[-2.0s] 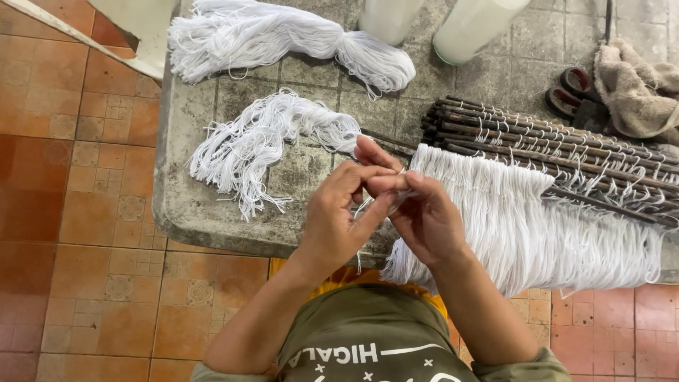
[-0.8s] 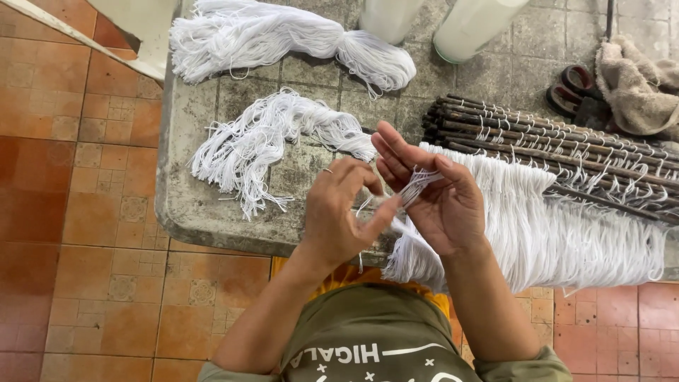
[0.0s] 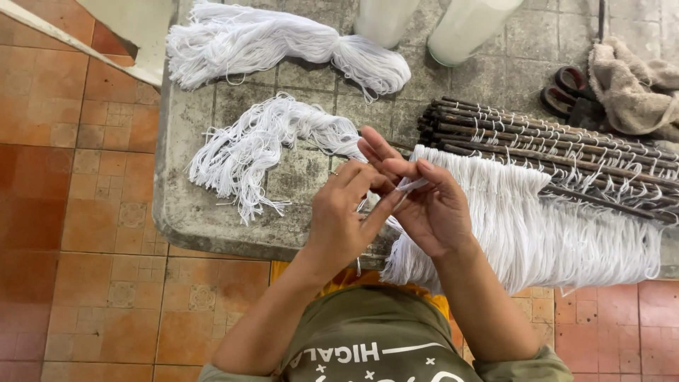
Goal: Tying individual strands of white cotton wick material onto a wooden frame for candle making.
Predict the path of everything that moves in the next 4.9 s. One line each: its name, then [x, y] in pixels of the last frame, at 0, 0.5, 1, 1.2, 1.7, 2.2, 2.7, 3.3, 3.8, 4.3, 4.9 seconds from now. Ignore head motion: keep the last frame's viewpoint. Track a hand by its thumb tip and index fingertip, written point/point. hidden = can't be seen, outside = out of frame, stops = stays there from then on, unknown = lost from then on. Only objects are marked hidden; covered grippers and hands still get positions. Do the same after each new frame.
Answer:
bunch of white wick strands: [403, 193] [392, 198] [383, 192] [443, 204] [402, 185] [388, 171] [410, 181] [442, 335] [501, 218] [441, 172] [433, 213]
single white wick strand: hidden hidden hidden hidden hidden [344, 173] [372, 176] [397, 241] [417, 199] [358, 183] [337, 198]
left hand: [400, 193]/[390, 191] [380, 199]/[370, 197] [366, 206]/[375, 206] [334, 222]/[342, 228] [330, 166]/[327, 162] [342, 176]/[339, 178] [359, 182]/[365, 168] [319, 140]/[325, 117] [329, 213]/[357, 189] [306, 183]/[303, 179] [316, 197]/[308, 198]
right hand: [423, 159]/[386, 156] [423, 154]/[383, 144] [461, 151]/[429, 136] [626, 155]/[622, 175] [374, 176]/[371, 160] [348, 179]/[348, 172] [373, 191]/[369, 184] [503, 304]/[494, 287] [515, 150]/[527, 124] [417, 173]/[433, 171] [352, 201]/[361, 198]

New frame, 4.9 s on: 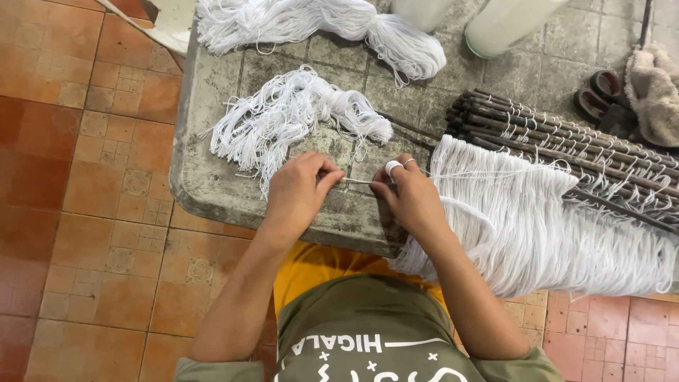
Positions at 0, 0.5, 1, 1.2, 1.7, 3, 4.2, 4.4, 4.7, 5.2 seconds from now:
bunch of white wick strands: [456, 206] [454, 215] [432, 176] [431, 178] [437, 168] [442, 173] [480, 188] [476, 179] [480, 158] [451, 169]
single white wick strand: [361, 181] [355, 177] [404, 171] [409, 166] [414, 156] [407, 194] [402, 196] [392, 207] [420, 183] [430, 173]
left hand: [342, 178]/[333, 179] [350, 184]/[341, 183] [412, 183]/[408, 174] [408, 173]/[410, 169] [412, 172]/[402, 128] [408, 210]/[416, 209] [432, 185]/[432, 176] [436, 184]/[440, 173] [448, 227]/[445, 220] [424, 164]/[427, 166]
right hand: [375, 187]/[384, 185] [365, 182]/[361, 178] [390, 183]/[389, 185] [392, 185]/[389, 188] [402, 174]/[404, 168] [393, 180]/[397, 170] [429, 201]/[433, 187] [428, 191]/[436, 179] [442, 156]/[446, 156] [426, 175]/[426, 177]

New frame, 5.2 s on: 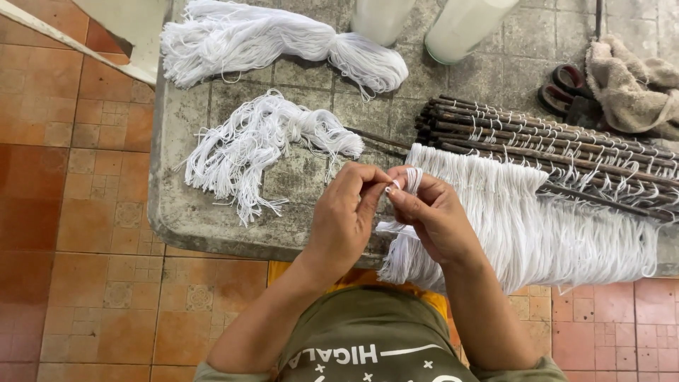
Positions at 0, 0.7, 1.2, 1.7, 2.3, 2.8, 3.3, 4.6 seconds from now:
bunch of white wick strands: [412, 183] [401, 181] [400, 209] [424, 205] [405, 195] [407, 190] hidden [405, 224]
single white wick strand: [390, 189] [379, 193] [372, 208] [387, 216] hidden hidden hidden hidden
left hand: [382, 182]/[385, 183] [364, 182]/[371, 187] [367, 190]/[369, 197] [384, 219]/[383, 224] [394, 194]/[386, 187] [393, 199]/[374, 180] [339, 154]/[334, 147] [339, 173]/[354, 138]
right hand: [388, 190]/[390, 192] [393, 183]/[386, 192] [387, 187]/[378, 181] [389, 184]/[397, 181] [419, 171]/[400, 184] [428, 155]/[407, 148] unknown

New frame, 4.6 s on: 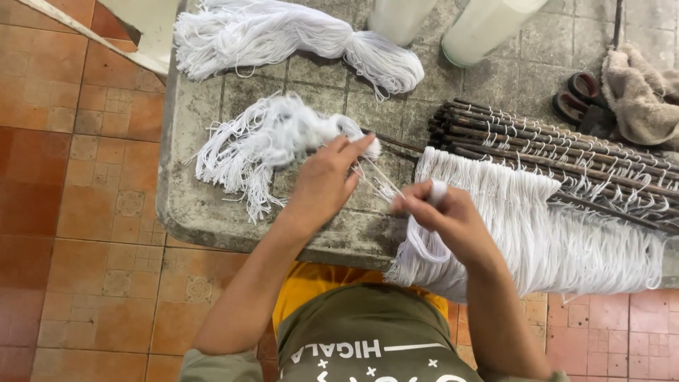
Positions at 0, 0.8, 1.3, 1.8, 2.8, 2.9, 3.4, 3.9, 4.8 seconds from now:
bunch of white wick strands: [422, 228] [497, 209] [469, 202] [453, 203] [430, 199] [466, 203] [503, 199] [431, 183] [460, 203]
single white wick strand: [384, 180] [449, 193] [363, 206] [344, 208] [392, 208] [415, 188] [413, 179] [370, 190] [370, 217]
left hand: [352, 172]/[370, 138] [378, 206]/[399, 181] [332, 198]/[332, 194] [329, 211]/[321, 211] [373, 224]/[392, 208] [350, 206]/[365, 211] [273, 191]/[275, 177] [323, 182]/[325, 183] [387, 211]/[388, 200]
right hand: [401, 203]/[396, 207] [558, 148]/[558, 164] [391, 202]/[398, 196] [355, 212]/[366, 209] [388, 193]/[393, 180] [471, 155]/[483, 152] [555, 147]/[568, 152] [391, 215]/[394, 172] [400, 221]/[404, 210]

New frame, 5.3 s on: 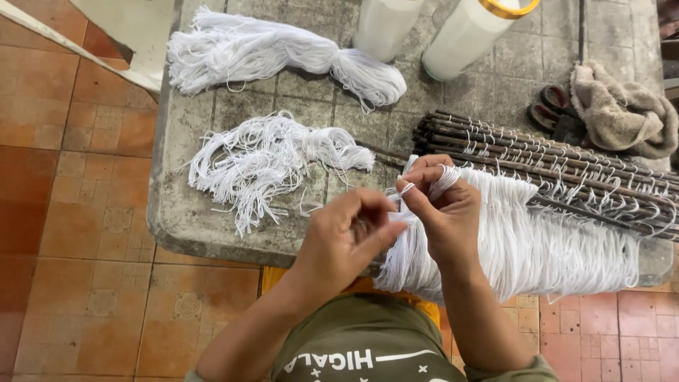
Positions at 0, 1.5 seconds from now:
bunch of white wick strands: [443, 183] [409, 184]
single white wick strand: [405, 191] [384, 190]
left hand: [401, 228]/[395, 222] [378, 188]/[381, 192]
right hand: [396, 186]/[401, 181] [397, 195]/[382, 182]

